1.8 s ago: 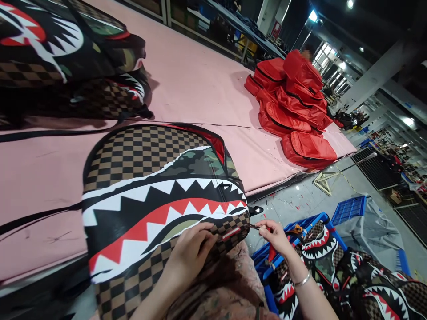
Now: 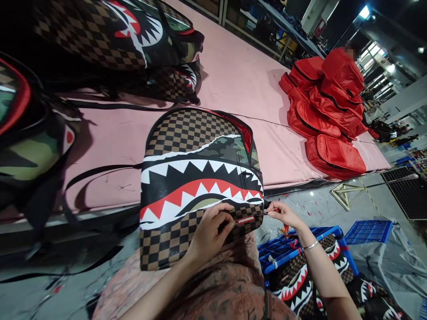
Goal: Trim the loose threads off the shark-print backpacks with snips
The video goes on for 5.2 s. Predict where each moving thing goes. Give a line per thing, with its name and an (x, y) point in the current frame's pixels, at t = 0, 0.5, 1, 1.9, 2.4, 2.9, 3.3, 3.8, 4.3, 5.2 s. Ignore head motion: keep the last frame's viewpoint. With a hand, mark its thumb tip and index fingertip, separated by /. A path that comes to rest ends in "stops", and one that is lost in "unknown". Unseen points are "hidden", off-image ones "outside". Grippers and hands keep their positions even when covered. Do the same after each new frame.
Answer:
checkered shark-print backpack: (200, 185) (200, 186) (199, 187) (197, 186) (198, 188) (200, 188) (202, 188) (203, 186) (201, 187) (213, 178)
red-handled thread snips: (269, 211) (267, 211) (262, 213) (257, 237) (247, 237) (269, 218) (268, 215) (264, 216) (257, 216) hidden
right hand: (268, 214)/(269, 214) (266, 214)/(268, 215) (260, 216)/(262, 216) (256, 240)/(256, 235) (244, 240)/(243, 240) (274, 220)/(273, 216) (268, 218)/(267, 214) (265, 218)/(263, 215) (259, 217)/(257, 216) unknown

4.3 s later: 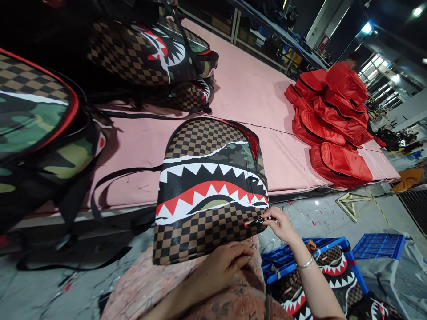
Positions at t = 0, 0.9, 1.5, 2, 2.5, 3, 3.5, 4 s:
checkered shark-print backpack: (211, 188) (223, 181) (232, 174) (220, 185) (219, 184) stops
red-handled thread snips: (262, 220) hidden hidden (249, 217) (225, 227) (184, 225) (177, 225) (182, 225)

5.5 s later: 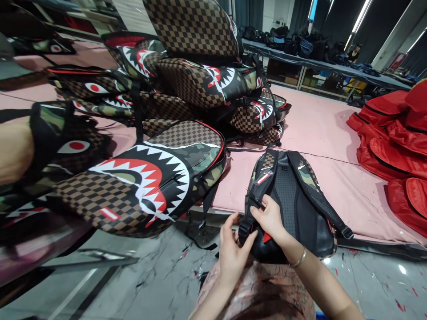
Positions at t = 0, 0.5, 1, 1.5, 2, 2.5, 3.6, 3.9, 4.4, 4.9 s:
red-handled thread snips: (260, 206) (265, 215) (259, 220) (261, 219) (254, 222) (255, 222) (262, 220) (256, 210) (267, 202) (265, 227)
left hand: (253, 231)/(240, 215) (241, 224)/(244, 220) (245, 226)/(245, 223) (243, 226)/(245, 222) (242, 226)/(242, 223) (242, 227)/(244, 224) (245, 229)/(246, 223) (245, 235)/(242, 226) (208, 271)/(210, 251) (196, 240)/(195, 242)
right hand: (250, 207)/(252, 205) (266, 217)/(265, 213) (263, 224)/(259, 218) (265, 221)/(261, 216) (260, 225)/(257, 218) (262, 226)/(258, 218) (253, 221)/(256, 217) (239, 212)/(252, 217) (255, 198)/(265, 205) (254, 224)/(258, 222)

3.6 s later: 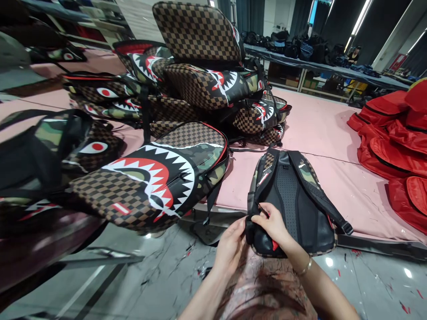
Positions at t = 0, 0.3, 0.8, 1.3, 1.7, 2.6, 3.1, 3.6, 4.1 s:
checkered shark-print backpack: (292, 204) (292, 204) (293, 204) (293, 204) (290, 204) (284, 215) (281, 207) (279, 202) (284, 202)
red-handled thread snips: (264, 214) (258, 205) (269, 197) (267, 222) (260, 226) (265, 233) (269, 223) (259, 226) (279, 226)
left hand: (248, 222)/(249, 217) (248, 228)/(245, 220) (214, 258)/(215, 242) (204, 228)/(202, 230) (242, 230)/(238, 243) (244, 239)/(243, 248) (249, 237)/(253, 235) (240, 230)/(246, 227) (209, 222)/(205, 213)
right hand: (255, 215)/(258, 211) (242, 207)/(254, 212) (257, 193)/(266, 201) (256, 218)/(260, 218) (260, 231)/(256, 224) (260, 234)/(259, 229) (255, 220)/(263, 227) (263, 226)/(259, 224) (274, 217)/(272, 217)

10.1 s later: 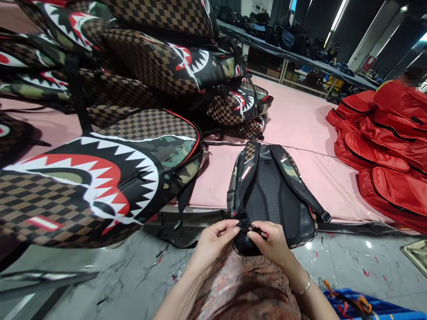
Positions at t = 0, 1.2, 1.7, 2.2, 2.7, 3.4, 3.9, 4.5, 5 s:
checkered shark-print backpack: (270, 197) (269, 198) (270, 199) (268, 198) (267, 199) (268, 200) (256, 202) stops
red-handled thread snips: (258, 231) (234, 228) (238, 232) (243, 235) (241, 233) (310, 215) (301, 226) (275, 233) (278, 202)
left hand: (242, 230)/(239, 223) (225, 232)/(213, 243) (224, 222)/(212, 238) (219, 220)/(210, 233) (221, 221)/(212, 236) unknown
right hand: (250, 234)/(248, 230) (226, 230)/(226, 236) (229, 234)/(231, 229) (242, 238)/(238, 230) (240, 236)/(235, 230) (307, 216)/(306, 210) (287, 237)/(290, 230) (269, 235)/(268, 233) (276, 204)/(278, 201)

